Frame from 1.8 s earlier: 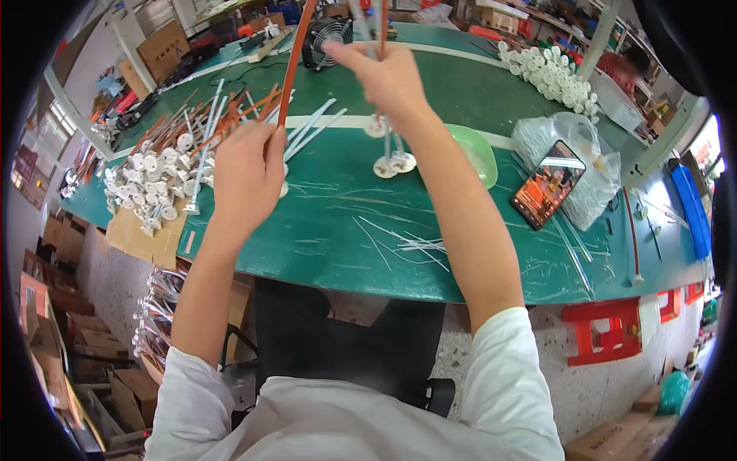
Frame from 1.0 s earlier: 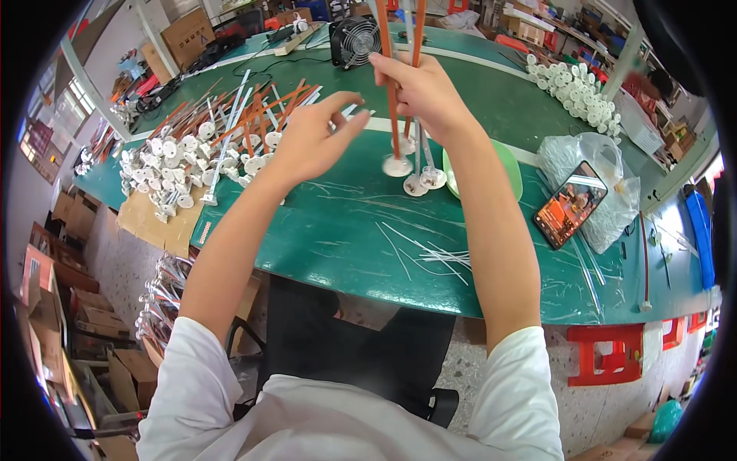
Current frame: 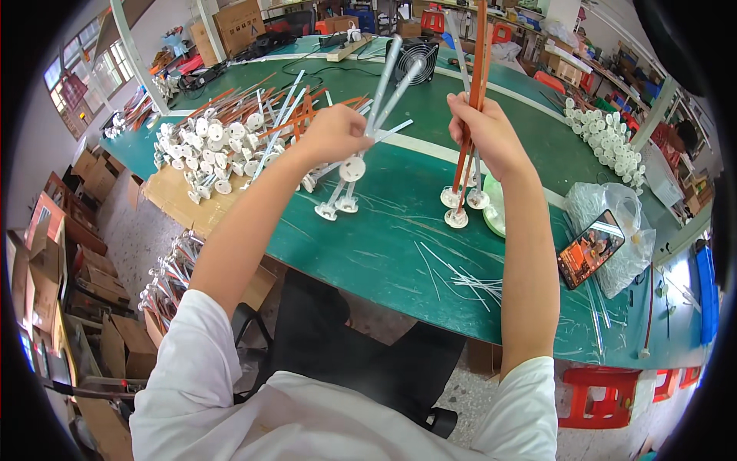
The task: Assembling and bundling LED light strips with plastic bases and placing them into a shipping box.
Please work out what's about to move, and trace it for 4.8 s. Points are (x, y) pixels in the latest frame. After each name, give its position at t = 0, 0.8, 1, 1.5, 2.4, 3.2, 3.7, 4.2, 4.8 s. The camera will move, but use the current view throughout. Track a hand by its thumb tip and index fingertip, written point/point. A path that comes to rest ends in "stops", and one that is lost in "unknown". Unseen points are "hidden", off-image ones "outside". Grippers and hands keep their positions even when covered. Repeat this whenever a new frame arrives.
bundle of LED strips with white bases: (473, 121) (463, 124) (447, 123) (449, 122) (450, 126) (463, 121) (465, 118) (459, 118) (453, 118)
left hand: (367, 144)/(359, 140) (418, 154)/(409, 138) (343, 174)/(334, 149) (324, 172)/(331, 155) (335, 144)/(335, 132) (337, 113)/(325, 102) (376, 110)/(374, 105) (385, 104)/(382, 103) (367, 102)/(361, 110)
right hand: (448, 96)/(459, 117) (449, 93)/(445, 114) (433, 89)/(428, 102) (429, 93)/(427, 108) (422, 98)/(428, 112) (428, 105)/(439, 117) (427, 106)/(437, 117) (424, 106)/(433, 117) (416, 109)/(426, 118)

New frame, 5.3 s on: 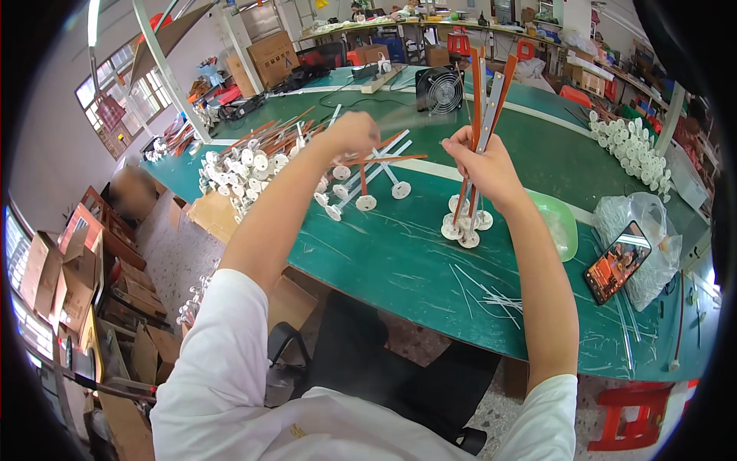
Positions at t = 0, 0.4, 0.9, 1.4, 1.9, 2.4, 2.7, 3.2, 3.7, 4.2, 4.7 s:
bundle of LED strips with white bases: (479, 146) (485, 147) (481, 147) (481, 151) (441, 153) (427, 145) (410, 136) (351, 286) (430, 388) (464, 413) (403, 375)
left hand: (379, 138)/(377, 138) (361, 143)/(359, 137) (355, 64)/(352, 72) (447, 147)/(446, 151) (453, 204)/(455, 133) (448, 119)/(443, 118) (431, 96)/(433, 88) (413, 269)/(415, 236) (400, 436)/(431, 393) (431, 439)/(443, 433) (394, 387)/(406, 405)
right hand: (446, 141)/(457, 150) (449, 144)/(459, 151) (445, 141)/(458, 145) (441, 150)/(458, 135) (405, 157)/(429, 120) (358, 28)/(387, 19) (354, 103)/(371, 77) (325, 295)/(368, 235) (407, 380)/(400, 388) (465, 393)/(454, 406) (471, 346)/(479, 337)

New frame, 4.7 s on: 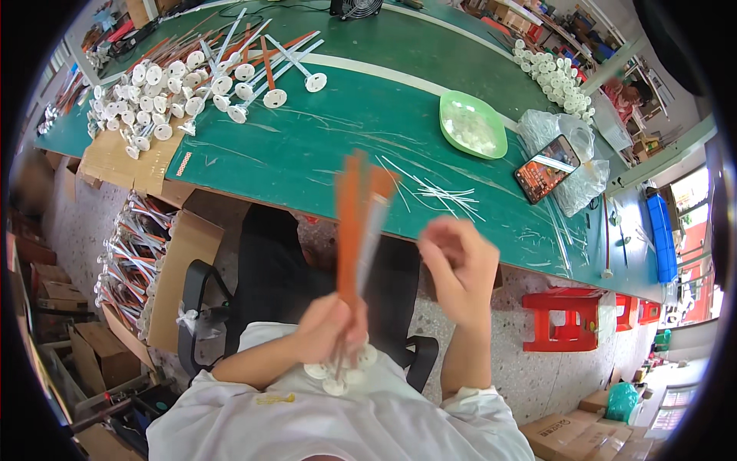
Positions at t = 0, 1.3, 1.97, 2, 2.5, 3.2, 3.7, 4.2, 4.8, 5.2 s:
bundle of LED strips with white bases: (349, 288) (355, 297) (362, 297) (360, 296) (357, 287) (371, 300) (347, 273) (357, 285) (351, 281) (366, 290)
white twist tie: hidden (346, 308) (347, 310) (347, 310) (347, 311) (361, 325) (356, 289) (365, 303) (358, 304) (366, 316)
left hand: (344, 304)/(359, 323) (346, 312)/(366, 290) (352, 334)/(365, 313) (352, 332)/(365, 312) (355, 319)/(377, 294) (361, 326)/(377, 316) (353, 290)/(357, 296) (356, 300)/(364, 303) (351, 299)/(359, 302) (361, 313)/(374, 314)
right hand: (423, 242)/(428, 233) (375, 317)/(373, 313) (352, 339)/(344, 316) (351, 337)/(345, 316) (362, 315)/(358, 311) (382, 319)/(377, 318) (375, 321)/(379, 327) (376, 314)/(386, 302) (373, 317)/(372, 308) (374, 310)/(377, 307)

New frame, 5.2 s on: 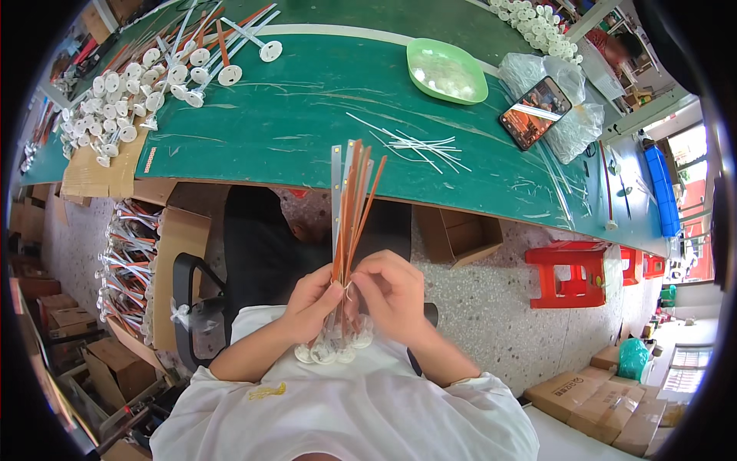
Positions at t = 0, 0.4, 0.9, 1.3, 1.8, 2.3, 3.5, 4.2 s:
bundle of LED strips with white bases: (343, 259) (349, 258) (360, 265) (362, 269) (367, 296) (355, 290) (335, 275) (238, 227)
white twist tie: (346, 287) (352, 288) (350, 290) (352, 292) (346, 303) (340, 297) (321, 282) hidden
left hand: (339, 284)/(356, 284) (345, 283)/(358, 286) (355, 289)/(361, 292) (358, 291)/(361, 294) (358, 311)/(352, 300) (350, 301)/(348, 293) (334, 288)/(330, 285) (216, 269)/(199, 255)
right hand: (353, 280)/(355, 277) (378, 295)/(367, 287) (379, 304)/(371, 290) (381, 307)/(373, 288) (352, 319)/(360, 308) (358, 302)/(359, 287) (341, 285)/(335, 290) (266, 216)/(259, 223)

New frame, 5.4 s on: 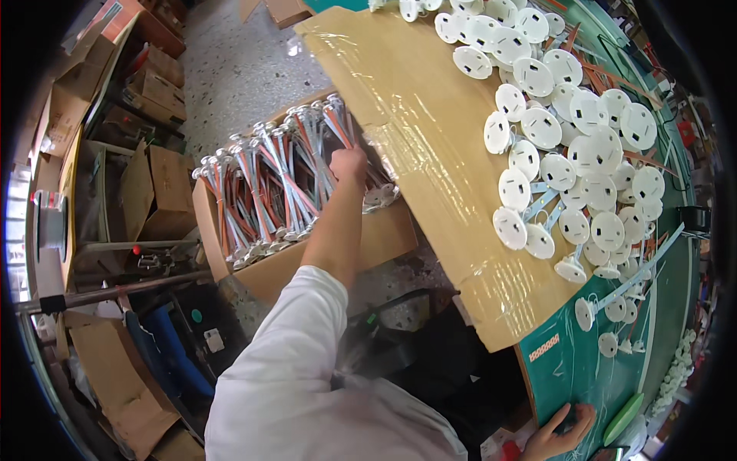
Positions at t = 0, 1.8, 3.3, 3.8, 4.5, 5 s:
bundle of LED strips with white bases: hidden hidden (625, 253) (629, 260) (670, 325) (577, 343)
left hand: (357, 142)/(352, 154) (204, 217)/(199, 213) (612, 327)/(607, 328) (614, 326)/(608, 326) (612, 325)/(603, 322) (590, 363)/(610, 333)
right hand: (575, 398)/(584, 402) (569, 388)/(576, 388) (633, 257)/(634, 249) (637, 261)/(638, 261) (688, 337)/(690, 324) (572, 381)/(595, 351)

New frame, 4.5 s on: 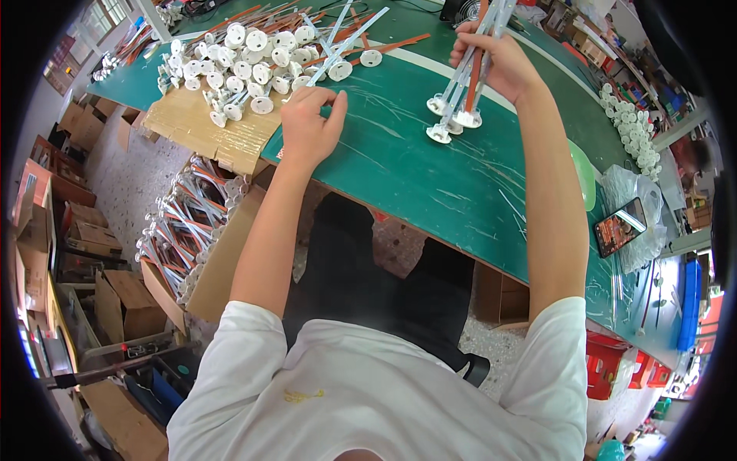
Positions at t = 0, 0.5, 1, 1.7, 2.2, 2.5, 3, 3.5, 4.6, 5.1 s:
bundle of LED strips with white bases: (474, 60) (291, 120) (282, 138) (284, 142) (289, 134) (284, 125) (283, 117) (278, 118) (281, 114) (283, 124)
small bunch of LED strips with white bases: (351, 44) (351, 44) (350, 50) (397, 49) (410, 57) (448, 49) (465, 51) (414, 53) (444, 37) (389, 44)
left hand: (342, 96)/(336, 102) (354, 127)/(345, 100) (355, 136)/(366, 133) (361, 134)/(364, 136) (361, 132)/(371, 129) (351, 126)/(362, 128) (346, 116)/(360, 121) (342, 117)/(355, 122) (348, 113)/(360, 117) (348, 118)/(358, 123)
right hand: (466, 31)/(459, 28) (285, 129)/(291, 107) (339, 54)/(366, 57) (388, 39)/(398, 48) (405, 59)/(412, 57) (444, 40)/(452, 41) (461, 54)/(470, 57) (400, 66)/(427, 64) (430, 25)/(446, 40) (361, 41)/(381, 49)

